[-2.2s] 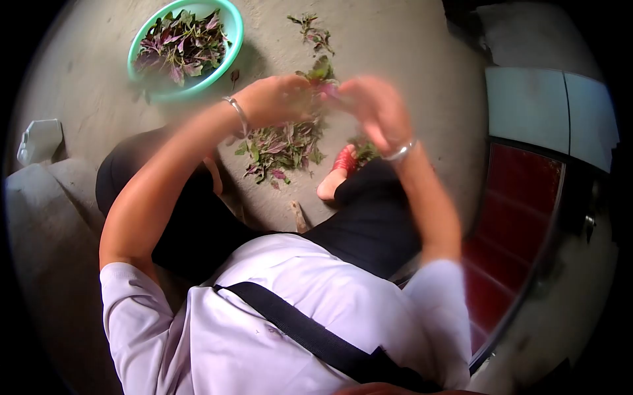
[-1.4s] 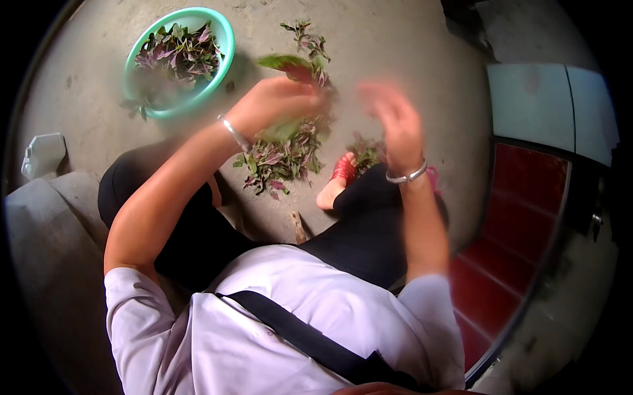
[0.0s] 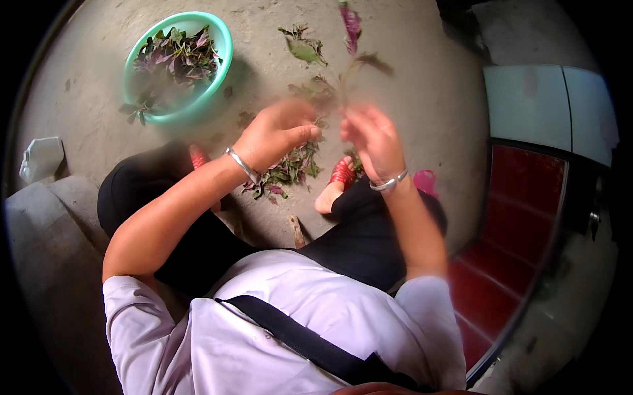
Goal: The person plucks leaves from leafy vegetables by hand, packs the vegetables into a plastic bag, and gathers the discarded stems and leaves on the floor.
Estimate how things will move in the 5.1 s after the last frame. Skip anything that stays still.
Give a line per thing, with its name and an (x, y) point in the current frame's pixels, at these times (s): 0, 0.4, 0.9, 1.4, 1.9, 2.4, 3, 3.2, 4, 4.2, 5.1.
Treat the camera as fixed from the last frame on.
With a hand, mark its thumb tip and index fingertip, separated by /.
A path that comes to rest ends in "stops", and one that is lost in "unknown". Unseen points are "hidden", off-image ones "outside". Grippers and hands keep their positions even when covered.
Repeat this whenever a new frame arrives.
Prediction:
leafy sprig with long purple-green leaves: (345, 65) (336, 62) (356, 63) (306, 86) (301, 90) (275, 74) hidden hidden hidden hidden hidden
leafy sprig with broad green and purple leaves: hidden hidden hidden hidden hidden hidden hidden (303, 107) (302, 88) (311, 69) (309, 69)
left hand: (314, 125)/(317, 116) (314, 118)/(317, 114) (307, 171)/(305, 163) (300, 138)/(314, 123) (295, 121)/(301, 115) (285, 89)/(287, 84) (198, 63)/(211, 40) (211, 74)/(216, 52) (238, 106)/(240, 91) (273, 107)/(273, 101) (302, 95)/(312, 95)
right hand: (353, 111)/(344, 110) (344, 115)/(335, 112) (353, 108)/(345, 108) (333, 128)/(329, 129) (331, 130)/(327, 129) (326, 135)/(322, 138) (315, 131)/(312, 134) (307, 115)/(305, 115) (316, 103)/(312, 103) (330, 113)/(325, 105) (338, 129)/(322, 127)

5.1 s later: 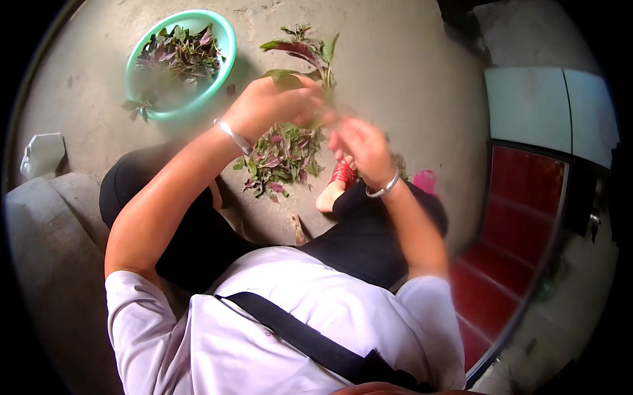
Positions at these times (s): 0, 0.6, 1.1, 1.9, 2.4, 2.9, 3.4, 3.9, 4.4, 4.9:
leafy sprig with broad green and purple leaves: (313, 67) (341, 73) (358, 67) (340, 59) (305, 81) (305, 92) (307, 103) (318, 93) (321, 89) (331, 86)
left hand: (306, 93)/(316, 92) (320, 143)/(333, 136) (322, 147)/(325, 116) (304, 151)/(304, 127) (310, 99)/(313, 113) (319, 124)/(320, 133) (315, 145)/(325, 134) (313, 136)/(325, 120) (329, 131)/(330, 120) (306, 114)/(319, 106)
right hand: (341, 126)/(325, 124) (361, 112)/(350, 112) (369, 107)/(356, 104) (349, 119)/(345, 110) (339, 127)/(337, 115) (347, 125)/(341, 114) (356, 122)/(355, 108) (368, 117)/(368, 103) (374, 115)/(373, 101) (374, 111)/(375, 98)

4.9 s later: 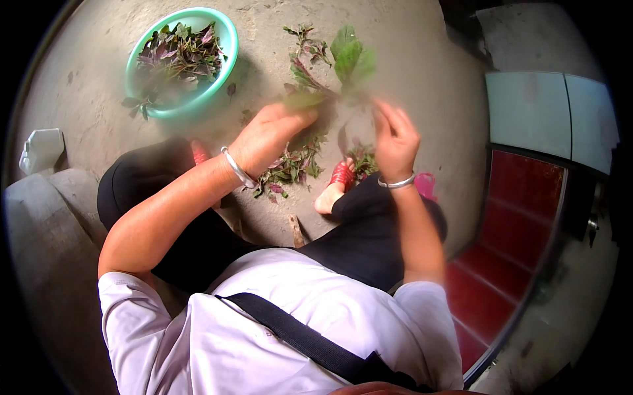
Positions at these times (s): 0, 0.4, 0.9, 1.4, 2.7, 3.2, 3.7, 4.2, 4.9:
leafy sprig with broad green and purple leaves: (334, 89) (337, 92) (347, 101) (314, 157) (300, 132) hidden hidden hidden hidden
small green sprig with purple patches: hidden hidden hidden hidden hidden hidden (303, 102) (316, 73) (348, 67)
left hand: (309, 116)/(323, 109) (312, 120)/(323, 114) (316, 136)/(323, 120) (321, 132)/(323, 139) (304, 119)/(305, 108) (197, 63)/(212, 39) (236, 85)/(241, 67) (257, 94)/(259, 87) (315, 120)/(320, 117)
right hand: (377, 115)/(378, 102) (377, 115)/(376, 102) (382, 113)/(384, 106) (359, 129)/(355, 114) (333, 145)/(332, 138) (311, 129)/(309, 131) (299, 118)/(302, 121) (321, 102)/(320, 103) (352, 116)/(347, 112)

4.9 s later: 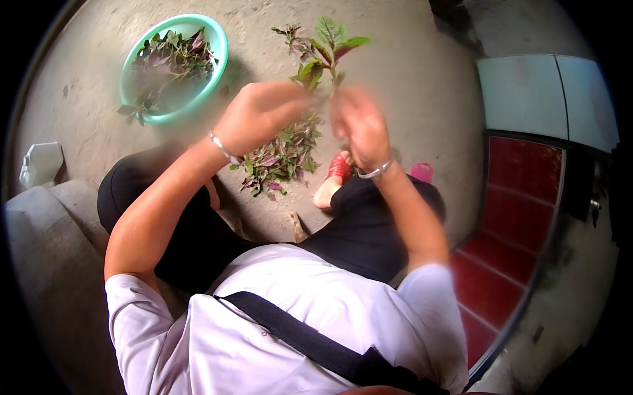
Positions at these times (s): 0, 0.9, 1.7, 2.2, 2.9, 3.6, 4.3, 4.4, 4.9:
small green sprig with purple patches: (330, 55) (279, 93) hidden hidden hidden hidden hidden hidden hidden
leafy sprig with dark red leaves: hidden hidden (298, 95) (295, 96) (321, 59) (323, 74) (321, 82) (319, 81) (326, 67)
left hand: (302, 107)/(307, 104) (276, 78)/(275, 82) (215, 65)/(217, 43) (257, 146)/(260, 133) (260, 118)/(263, 113) (295, 74)/(309, 86) (301, 84)/(309, 102) (306, 91)/(315, 110) (303, 117)/(313, 109)
right hand: (339, 101)/(334, 99) (322, 115)/(317, 112) (308, 117)/(307, 118) (295, 108)/(297, 111) (332, 92)/(334, 86) (331, 114)/(337, 106) (329, 119)/(335, 111) (330, 117)/(336, 109) (346, 106)/(346, 98)

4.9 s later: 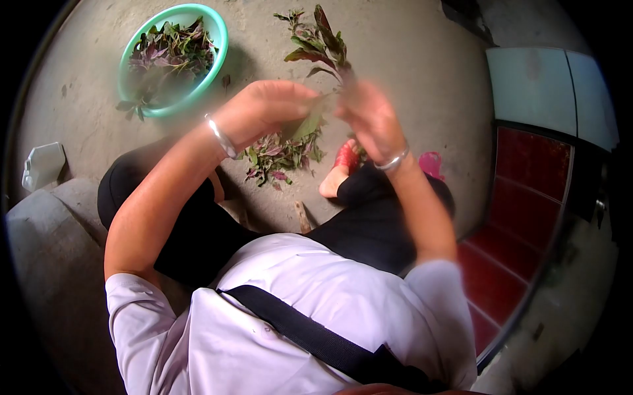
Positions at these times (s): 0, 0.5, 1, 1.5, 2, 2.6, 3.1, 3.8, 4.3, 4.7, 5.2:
leafy sprig with dark red leaves: (330, 55) (341, 57) (314, 75) (348, 55) (326, 79) (299, 112) (275, 69) (234, 78) hidden hidden hidden
small wilted green-purple sprig: (306, 34) (306, 34) (306, 34) (306, 34) (306, 34) (306, 34) (306, 34) (306, 34) (306, 34) (308, 30) (308, 22)
left hand: (306, 111)/(317, 102) (306, 119)/(319, 106) (307, 112)/(320, 109) (294, 145)/(320, 128) (308, 109)/(327, 93) (289, 104)/(290, 100) (245, 51)/(249, 54) (280, 103)/(282, 99) (201, 68)/(210, 36) (240, 98)/(244, 67) (245, 97)/(252, 68)
right hand: (353, 98)/(352, 90) (359, 95)/(356, 89) (345, 97)/(342, 90) (371, 82)/(364, 83) (327, 105)/(323, 104) (328, 107)/(324, 111) (360, 92)/(346, 109) (327, 109)/(314, 127) (328, 69)/(326, 71) (317, 43)/(318, 41) (317, 41)/(318, 40)

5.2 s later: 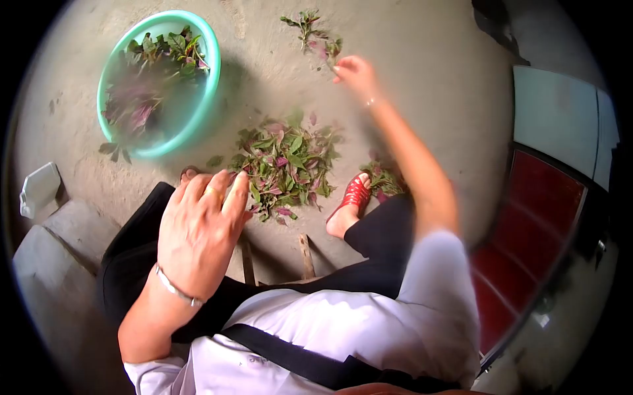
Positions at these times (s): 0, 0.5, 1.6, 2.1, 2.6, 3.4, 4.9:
small wilted green-purple sprig: (325, 49) (370, 266) (401, 242) (407, 257) (397, 276) (401, 234) (382, 271)
left hand: (238, 215)/(242, 175) (308, 256)/(319, 250) (325, 299)/(349, 300) (321, 286)/(313, 272) (344, 290)/(354, 272) (313, 279)/(325, 263) (327, 264)/(340, 234)
right hand: (335, 68)/(337, 67) (387, 258)/(396, 254) (389, 240)/(396, 228) (392, 252)/(400, 238) (385, 251)/(393, 241) (391, 230)/(395, 224) (396, 257)/(389, 251)

